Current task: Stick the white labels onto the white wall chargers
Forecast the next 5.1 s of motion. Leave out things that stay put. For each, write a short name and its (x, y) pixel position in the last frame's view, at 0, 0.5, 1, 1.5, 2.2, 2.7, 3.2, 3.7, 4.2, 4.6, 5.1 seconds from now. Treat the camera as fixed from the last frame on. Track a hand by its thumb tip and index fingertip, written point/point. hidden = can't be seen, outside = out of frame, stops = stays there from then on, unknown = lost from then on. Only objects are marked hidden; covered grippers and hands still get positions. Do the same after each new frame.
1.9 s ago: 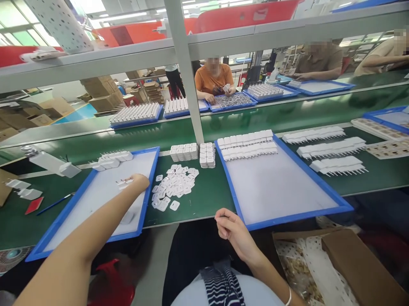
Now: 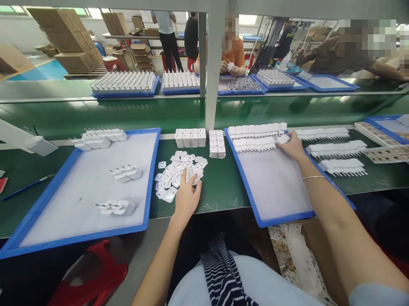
pair of white wall chargers: (282, 139) (248, 183) (189, 211) (163, 217) (159, 223) (159, 221) (177, 192) (185, 190) (188, 199) stops
bunch of white labels: hidden hidden hidden hidden hidden hidden (188, 179) (190, 180) (191, 186) stops
left hand: (201, 182)/(200, 177) (244, 202)/(237, 179) (204, 208)/(191, 185) (184, 221)/(176, 197) (184, 230)/(180, 199) (182, 228)/(180, 207) (190, 200)/(189, 186) (197, 197)/(192, 184) (200, 211)/(196, 195) stops
right hand: (274, 143)/(283, 134) (237, 191)/(259, 169) (203, 223)/(205, 199) (183, 179)/(185, 175) (183, 173)/(187, 170) (181, 178)/(187, 175) (193, 182)/(195, 181) (197, 182)/(193, 179) (197, 183)/(194, 181) (204, 179)/(191, 181) (205, 177)/(206, 178)

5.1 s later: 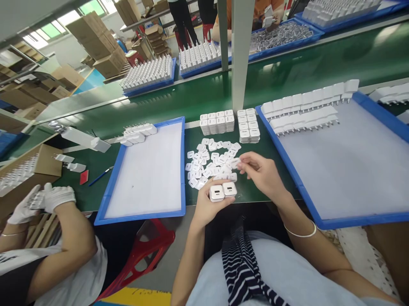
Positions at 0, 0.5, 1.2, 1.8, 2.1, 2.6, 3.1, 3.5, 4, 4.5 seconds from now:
pair of white wall chargers: (223, 191) (218, 197) (219, 201) (222, 202) (223, 203) (217, 203) (216, 200) (222, 200) (228, 206) (222, 198)
bunch of white labels: (224, 177) (213, 176) (213, 181) (216, 182) (217, 183) (214, 182) (219, 181) (221, 181) (226, 187) (217, 180)
white square label: (235, 162) (226, 189) (224, 193) (227, 194) (228, 195) (224, 197) (223, 198) (229, 198) (236, 204) (226, 188)
white square label: hidden hidden hidden hidden hidden hidden hidden (229, 179) (232, 183) (221, 199)
left hand: (236, 199)/(231, 184) (228, 195)/(220, 180) (225, 198)/(222, 184) (228, 199)/(226, 185) (229, 200)/(227, 186) (232, 203)/(223, 187) (234, 211)/(224, 189) (238, 208)/(230, 190) (241, 213)/(238, 196) (233, 197)/(227, 182)
right hand: (237, 164)/(239, 165) (229, 191)/(226, 186) (224, 196)/(232, 182) (226, 197)/(238, 186) (227, 197)/(248, 187) (225, 198)/(243, 187) (231, 181)/(231, 180) (230, 182)/(227, 176) (232, 178)/(234, 183) (224, 204)/(229, 201)

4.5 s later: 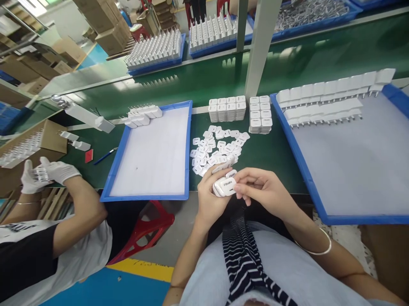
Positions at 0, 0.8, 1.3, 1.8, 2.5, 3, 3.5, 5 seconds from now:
pair of white wall chargers: (226, 184) (227, 185) (228, 186) (229, 186) (230, 189) (229, 192) (225, 190) (141, 172)
pair of white wall chargers: (348, 108) (348, 108) (348, 108) (348, 108) (348, 108) (348, 108) (348, 108) (330, 106)
bunch of white labels: (222, 167) (225, 168) (225, 167) (226, 168) (229, 171) (229, 172) (225, 171) hidden
white square label: (232, 175) hidden hidden (234, 177) (236, 185) (236, 189) (231, 188) hidden
white square label: (227, 185) (226, 187) (227, 188) (227, 189) (223, 193) (221, 195) (216, 194) hidden
left hand: (238, 185)/(233, 170) (236, 185)/(235, 171) (236, 184)/(237, 171) (237, 184)/(237, 172) (244, 191)/(238, 176) (246, 196)/(238, 179) (242, 198)/(231, 178) (183, 171)/(162, 169)
right hand: (230, 190)/(234, 187) (225, 191)/(233, 189) (226, 191)/(234, 188) (227, 191)/(242, 185) (231, 186)/(246, 186) (232, 187)/(248, 187) (236, 191)/(244, 187) (333, 98)/(339, 92)

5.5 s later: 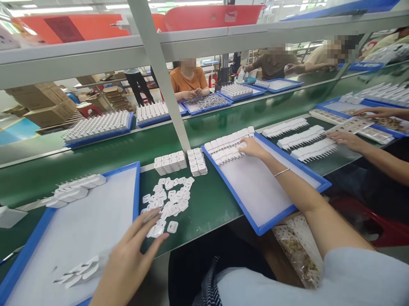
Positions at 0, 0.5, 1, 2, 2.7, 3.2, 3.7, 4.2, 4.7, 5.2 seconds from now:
pair of white wall chargers: (241, 148) (243, 144) (182, 223) (163, 252) (168, 248) (164, 252) (166, 251) (170, 248) (172, 245) (169, 245)
bunch of white labels: hidden (164, 241) (170, 237) (184, 228) (179, 226) (176, 228) (179, 229) (181, 229) (183, 228) (179, 228)
white square label: hidden hidden hidden (197, 215) (200, 218) (190, 239) (188, 240) (191, 239) (193, 239) (189, 239)
left hand: (163, 232)/(162, 215) (175, 255)/(171, 241) (207, 232)/(198, 212) (196, 259)/(192, 233) (197, 245)/(189, 227) (194, 246)/(187, 225) (192, 246)/(187, 227) (194, 246)/(190, 227) (196, 246)/(191, 226) (198, 245)/(188, 227)
right hand: (238, 146)/(239, 142) (241, 148)/(243, 138) (193, 234)/(201, 209) (196, 217)/(197, 215) (200, 220)/(202, 221) (192, 240)/(188, 231) (191, 241)/(186, 230) (191, 243)/(194, 225) (191, 242)/(200, 225) (188, 242)/(197, 223)

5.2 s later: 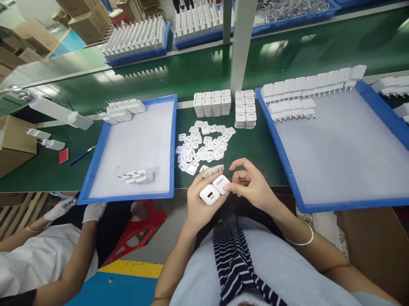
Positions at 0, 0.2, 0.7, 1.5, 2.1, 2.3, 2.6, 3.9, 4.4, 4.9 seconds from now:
pair of white wall chargers: (215, 190) (212, 192) (218, 191) (222, 193) (222, 193) (222, 193) (222, 193) (223, 195) stops
bunch of white labels: (213, 171) (214, 171) (217, 172) (220, 171) (220, 171) (222, 172) (222, 172) (221, 173) stops
white square label: (222, 184) (220, 188) (226, 188) hidden hidden hidden hidden (232, 192) stops
white square label: hidden (225, 172) (232, 166) (220, 194) (220, 194) (221, 195) (219, 194) (217, 198) stops
left hand: (229, 192)/(224, 174) (229, 202)/(223, 178) (234, 199)/(230, 180) (235, 194)/(235, 178) (237, 194)/(237, 178) (237, 193)/(237, 179) (237, 193)/(237, 179) (243, 204)/(238, 181) (243, 204)/(239, 179) (241, 201)/(242, 181)
right hand: (223, 188)/(231, 173) (231, 172)/(229, 170) (235, 166)/(234, 167) (224, 190)/(215, 192) (226, 190)/(215, 192) (227, 190)/(215, 189) (225, 193)/(218, 189) (223, 205)/(212, 188) (219, 206)/(210, 197) (227, 194)/(223, 175)

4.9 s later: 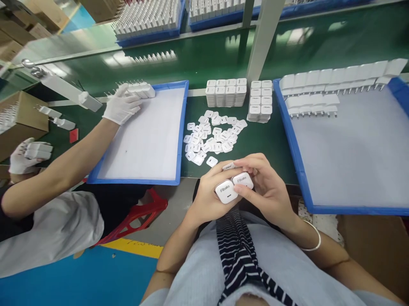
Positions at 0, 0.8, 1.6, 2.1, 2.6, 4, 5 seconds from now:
pair of white wall chargers: (234, 187) (233, 189) (233, 192) (126, 147) (137, 150) (141, 154) (141, 154)
pair of white wall chargers: (326, 104) (326, 104) (326, 104) (326, 104) (326, 104) (330, 101) (223, 176)
bunch of white labels: (229, 166) (232, 165) (229, 167) hidden hidden (221, 151) (232, 157)
left hand: (250, 193)/(254, 173) (253, 200)/(249, 171) (251, 199)/(249, 172) (142, 155)/(148, 150) (169, 151)/(164, 143) (219, 159)/(223, 150) (240, 193)/(238, 163)
right hand: (236, 185)/(234, 165) (255, 174)/(247, 168) (252, 179)/(247, 172) (288, 164)/(285, 160) (298, 176)/(293, 172) (320, 106)/(337, 93) (248, 163)/(249, 162)

